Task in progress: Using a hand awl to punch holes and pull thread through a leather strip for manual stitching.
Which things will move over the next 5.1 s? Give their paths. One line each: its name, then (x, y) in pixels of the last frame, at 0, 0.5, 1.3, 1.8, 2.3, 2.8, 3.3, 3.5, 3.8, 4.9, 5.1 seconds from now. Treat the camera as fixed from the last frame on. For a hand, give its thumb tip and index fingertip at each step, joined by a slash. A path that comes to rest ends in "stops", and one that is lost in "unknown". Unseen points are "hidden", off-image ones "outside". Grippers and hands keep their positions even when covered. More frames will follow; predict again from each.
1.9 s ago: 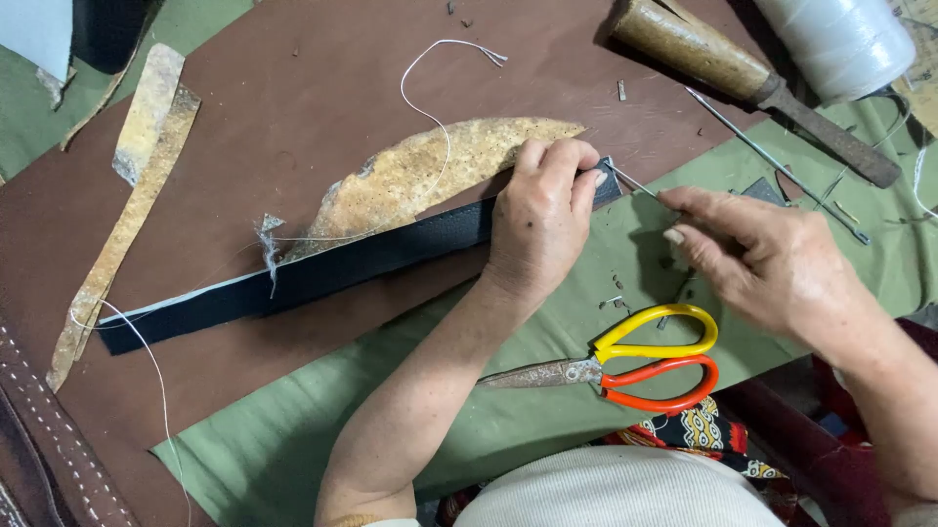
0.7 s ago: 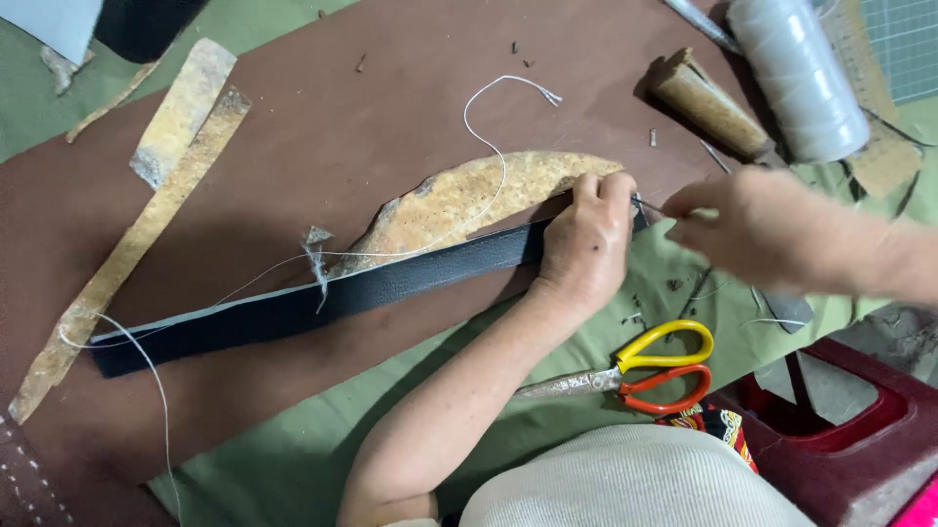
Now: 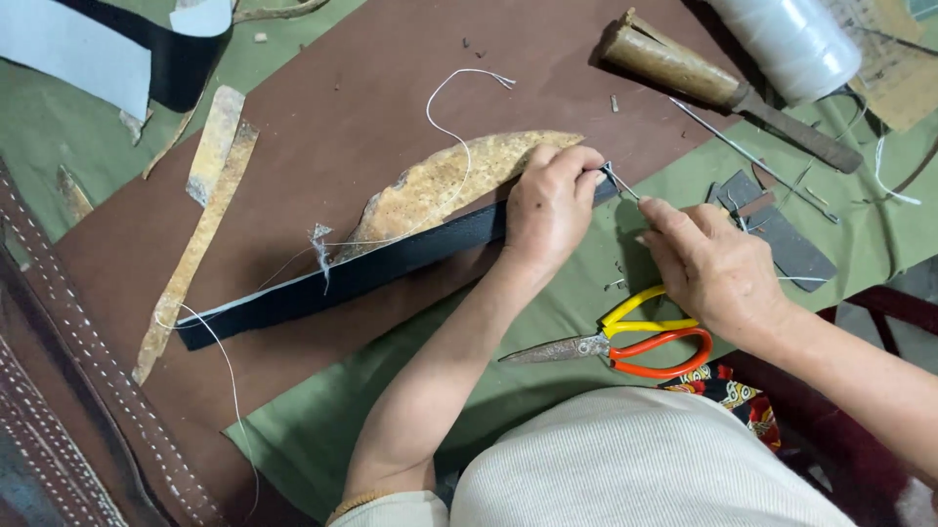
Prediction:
wooden-handled awl: (646, 206) (666, 217) (661, 223) (667, 220) (668, 216) (665, 216) (659, 218) (664, 212) stops
long black leather strip: (399, 259) (421, 254) (430, 251) (432, 250) (428, 251) (427, 250) stops
right hand: (651, 239)/(647, 206) (662, 233)/(671, 200) (656, 235)/(645, 214) (661, 242)/(670, 229) (674, 224)/(672, 231) (664, 229)/(660, 239) (655, 230)/(656, 234) (658, 233)/(674, 210) (663, 225)/(664, 230) (662, 238)/(671, 211) (676, 225)/(668, 226)

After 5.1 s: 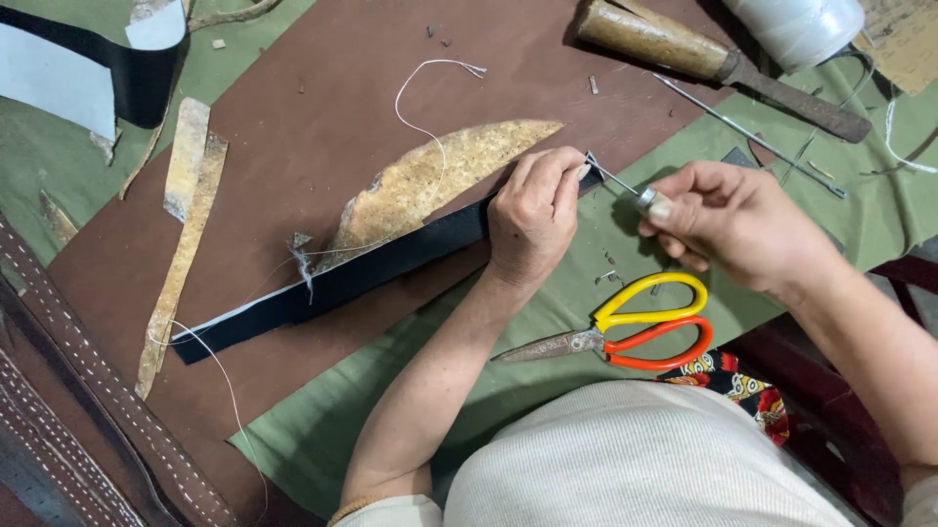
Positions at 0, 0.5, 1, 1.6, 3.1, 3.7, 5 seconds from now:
wooden-handled awl: (649, 201) (649, 199) (633, 203) (631, 205) (629, 210) stops
right hand: (656, 214)/(648, 216) (644, 223)/(656, 198) (628, 226)/(641, 192) (626, 225)/(635, 201) (642, 205)/(627, 225) (616, 230)/(636, 200) (617, 234)/(627, 204)

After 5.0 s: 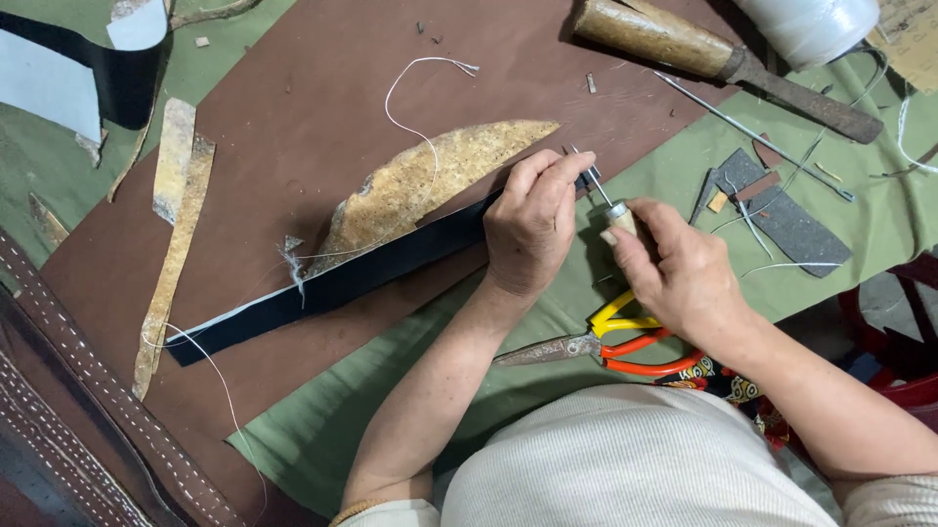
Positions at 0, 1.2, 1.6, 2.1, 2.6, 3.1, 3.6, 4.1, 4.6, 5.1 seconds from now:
long black leather strip: (383, 265) (374, 274) (394, 261) (369, 274) (365, 283) stops
length of white thread: (429, 142) (429, 142) (434, 146) (500, 65) (566, 136) (568, 145) (567, 145) stops
left hand: (570, 168)/(589, 156) (525, 137)/(526, 123) (425, 68)/(411, 57) (489, 98)/(488, 82) (549, 143)/(590, 132) (552, 142)/(591, 142) (541, 146)/(591, 134) (552, 157)/(590, 133) (552, 151)/(587, 138) (558, 170)/(584, 137)
right hand: (613, 238)/(625, 207) (624, 222)/(613, 228) (620, 218)/(614, 236) (622, 218)/(609, 221) (623, 218)/(603, 218) stops

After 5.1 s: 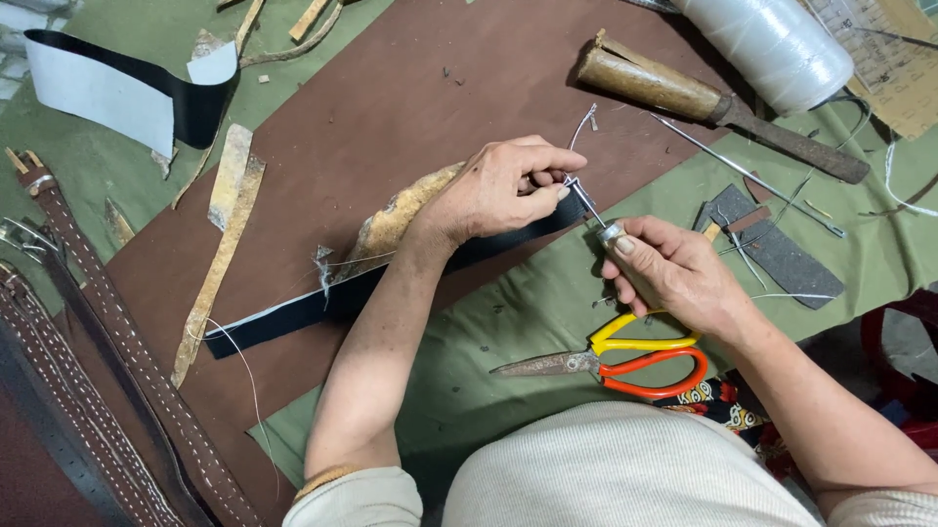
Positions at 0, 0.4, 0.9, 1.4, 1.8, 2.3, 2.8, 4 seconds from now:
long black leather strip: (380, 284) (379, 283) (378, 281) (382, 280) (386, 276) (395, 272) (400, 270) (381, 275)
left hand: (559, 194)/(582, 166) (560, 181)/(586, 166) (561, 180)/(584, 170) (559, 178)/(580, 174) (562, 177)/(580, 172) (560, 173)/(575, 170) (553, 176)/(564, 171) (557, 164)/(569, 163)

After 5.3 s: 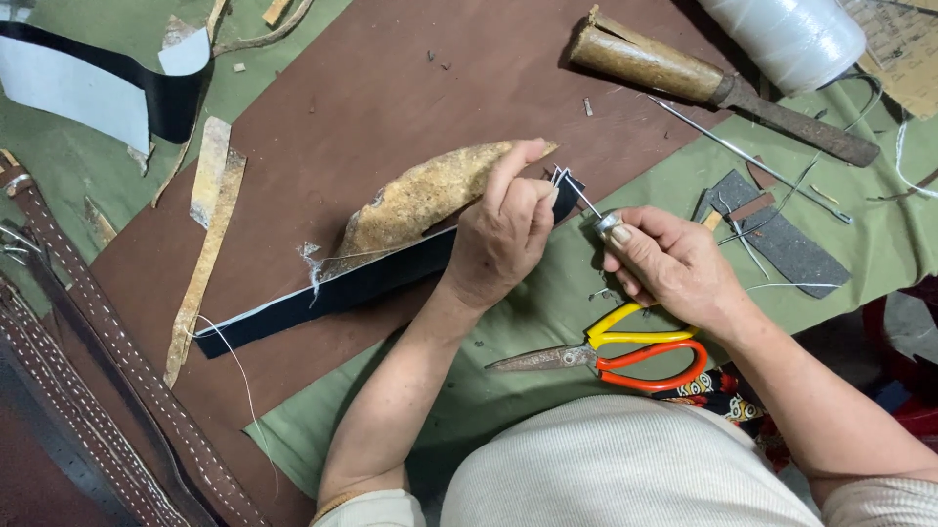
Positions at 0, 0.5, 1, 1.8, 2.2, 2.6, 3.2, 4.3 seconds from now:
length of white thread: (555, 179) (454, 222) (453, 224) (443, 226) (544, 157) (551, 161) (551, 172) (541, 176)
left hand: (542, 192)/(548, 193) (534, 192)/(552, 168) (544, 190)/(562, 170) (557, 173)/(553, 163) (550, 169)/(542, 145) (539, 167)/(544, 154) (536, 172)/(547, 162) (543, 175)/(551, 167)
right hand: (619, 230)/(600, 232) (619, 227)/(602, 231) (617, 224)/(603, 228) (602, 242)/(609, 217) (607, 238)/(604, 219) (612, 236)/(598, 224) (596, 245)/(590, 213) (587, 229)/(564, 160)

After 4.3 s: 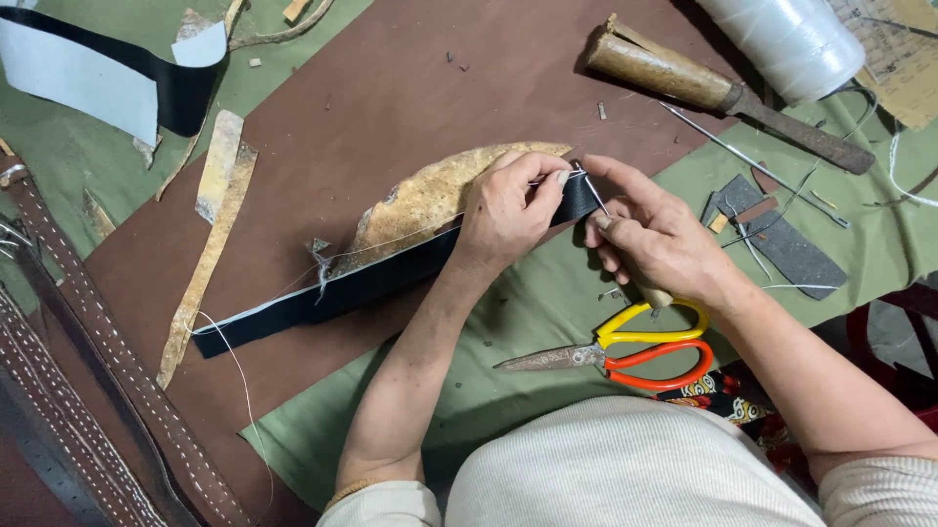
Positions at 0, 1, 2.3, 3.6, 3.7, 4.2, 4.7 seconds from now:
length of white thread: (557, 176) (565, 180) (568, 183) (463, 218) stops
left hand: (559, 175)/(567, 167) (564, 154)/(579, 149) (563, 172)/(571, 169) (575, 165)/(583, 160) (572, 168)/(580, 163) (577, 182)/(590, 178) (582, 180)/(583, 189)

